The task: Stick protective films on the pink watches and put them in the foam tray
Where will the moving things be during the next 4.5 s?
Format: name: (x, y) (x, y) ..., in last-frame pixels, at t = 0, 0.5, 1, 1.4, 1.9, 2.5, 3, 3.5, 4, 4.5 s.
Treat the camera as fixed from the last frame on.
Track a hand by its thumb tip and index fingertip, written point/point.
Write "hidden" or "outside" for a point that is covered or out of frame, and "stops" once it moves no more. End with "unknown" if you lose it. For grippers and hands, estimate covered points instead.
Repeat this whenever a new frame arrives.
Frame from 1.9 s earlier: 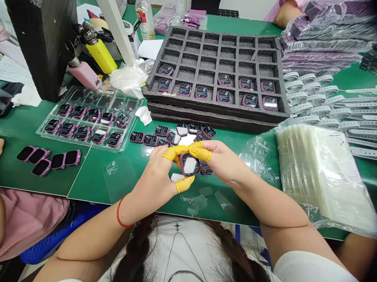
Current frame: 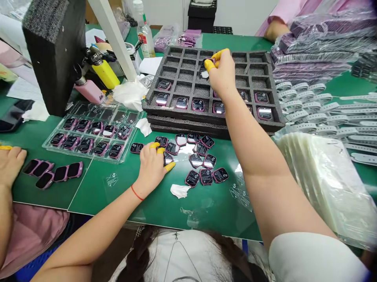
pink smartwatch: (206, 67) (182, 87) stops
pink smartwatch: (167, 158) (151, 163) (163, 178) (173, 176) (192, 112) (199, 90) stops
pink smartwatch: (173, 148) (173, 148) (173, 148) (173, 148) (173, 148) (175, 150) (173, 163) (176, 172) (178, 174) (168, 166)
left hand: (171, 162)/(164, 152) (164, 169)/(157, 156) (169, 181)/(164, 167) (174, 181)/(170, 172) (165, 164)/(159, 145) (178, 155)/(171, 146) (172, 172)/(175, 153) (175, 181)/(176, 162) (176, 180)/(178, 163) (169, 178)/(164, 155)
right hand: (206, 61)/(210, 60) (183, 94)/(180, 92) (167, 186)/(171, 179) (166, 175)/(168, 169) (190, 102)/(190, 101) (195, 102)/(191, 98) (171, 162)/(169, 160) (167, 170)/(171, 167) (165, 171)/(171, 168) (171, 166)/(178, 173)

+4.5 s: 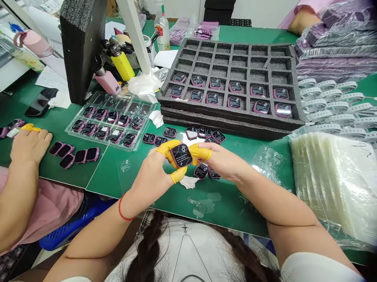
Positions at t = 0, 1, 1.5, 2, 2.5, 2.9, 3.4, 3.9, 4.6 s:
pink smartwatch: (181, 155) (182, 157) (181, 156) (180, 155) (180, 153) (202, 71) (200, 68) stops
pink smartwatch: (149, 139) (149, 139) (149, 139) (149, 139) (149, 139) (149, 139) (149, 139) (159, 135) (158, 133)
left hand: (181, 166)/(178, 144) (179, 168)/(184, 148) (179, 165)/(183, 147) (178, 164)/(181, 146) (178, 164)/(181, 146) (152, 136)/(153, 126) (156, 146)/(147, 135) (166, 138)/(154, 133) (161, 137)/(154, 132)
right hand: (186, 153)/(191, 162) (185, 169)/(186, 165) (185, 170)/(182, 163) (185, 167)/(183, 162) (181, 161)/(182, 161) (199, 69)/(205, 61) (202, 60)/(205, 55) (182, 132)/(177, 133) (190, 140)/(185, 141)

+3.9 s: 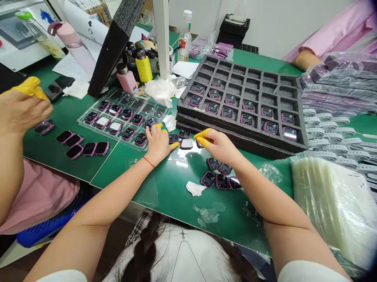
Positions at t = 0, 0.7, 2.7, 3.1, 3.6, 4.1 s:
pink smartwatch: (173, 139) (172, 137) hidden (203, 77) stops
pink smartwatch: (186, 144) (186, 144) (186, 144) (186, 144) (197, 149) (244, 146)
left hand: (177, 143)/(165, 136) (173, 141)/(166, 134) (177, 148)/(177, 141) (185, 153)/(182, 141) (190, 154)/(190, 145) (202, 161)/(197, 132)
right hand: (198, 140)/(192, 140) (206, 148)/(200, 148) unknown

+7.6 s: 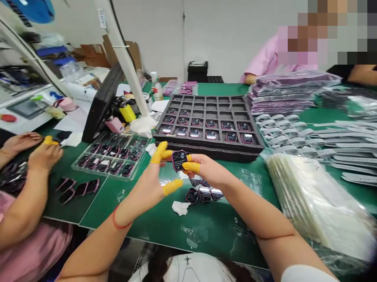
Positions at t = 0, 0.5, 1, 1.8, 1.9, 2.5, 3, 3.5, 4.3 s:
pink smartwatch: (180, 161) (181, 179) (185, 182) (180, 180) (179, 179) (178, 179) stops
right hand: (181, 168)/(185, 172) (180, 177)/(177, 174) (178, 178)/(176, 179) (176, 187)/(171, 175) (176, 189)/(171, 177) (176, 203)/(165, 177) (178, 186)/(174, 178) (179, 183)/(178, 182) (183, 184)/(183, 183)

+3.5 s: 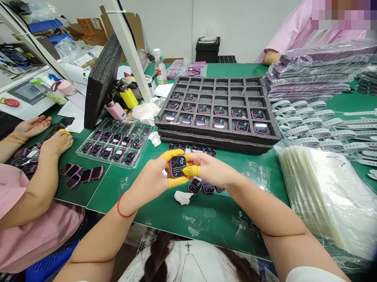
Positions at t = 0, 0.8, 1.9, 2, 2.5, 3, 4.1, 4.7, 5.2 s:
pink smartwatch: (178, 166) (179, 167) (204, 90) (206, 99) stops
pink smartwatch: (174, 146) (174, 146) (174, 146) (174, 146) (174, 146) (174, 149) (193, 140) (194, 143) (201, 148)
left hand: (188, 178)/(183, 154) (189, 180)/(184, 156) (208, 88)/(205, 86) (215, 90)/(212, 88) (174, 135)/(171, 133) (176, 153)/(173, 147) (199, 151)/(195, 129) (198, 156)/(196, 134) (202, 160)/(204, 137)
right hand: (181, 175)/(180, 173) (185, 175)/(185, 174) (286, 100)/(282, 88) (284, 101)/(281, 88) (275, 107)/(278, 95) (237, 119)/(234, 110) (192, 141)/(193, 143) (193, 153)/(191, 147) (202, 137)/(200, 155)

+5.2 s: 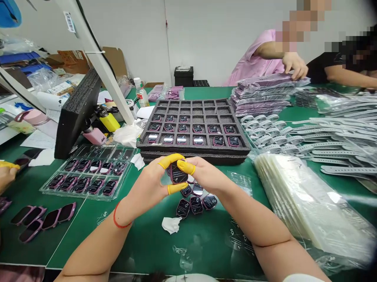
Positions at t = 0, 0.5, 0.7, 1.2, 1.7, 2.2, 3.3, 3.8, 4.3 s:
pink smartwatch: (178, 172) (198, 115) (198, 116) stops
pink smartwatch: (172, 169) (172, 169) (172, 169) (172, 169) (173, 164) (179, 163) (180, 160) (163, 153) (144, 144)
left hand: (183, 182)/(182, 158) (201, 116)/(198, 111) (202, 119)/(200, 114) (174, 166)/(172, 162) (176, 171)/(171, 155) (182, 173)/(177, 146) (180, 170)/(175, 149) unknown
right hand: (177, 161)/(179, 178) (316, 107)/(301, 109) (316, 109)/(307, 109) (337, 111)/(326, 113) (221, 136)/(214, 136) (177, 176)/(177, 171) (180, 155)/(175, 165) unknown

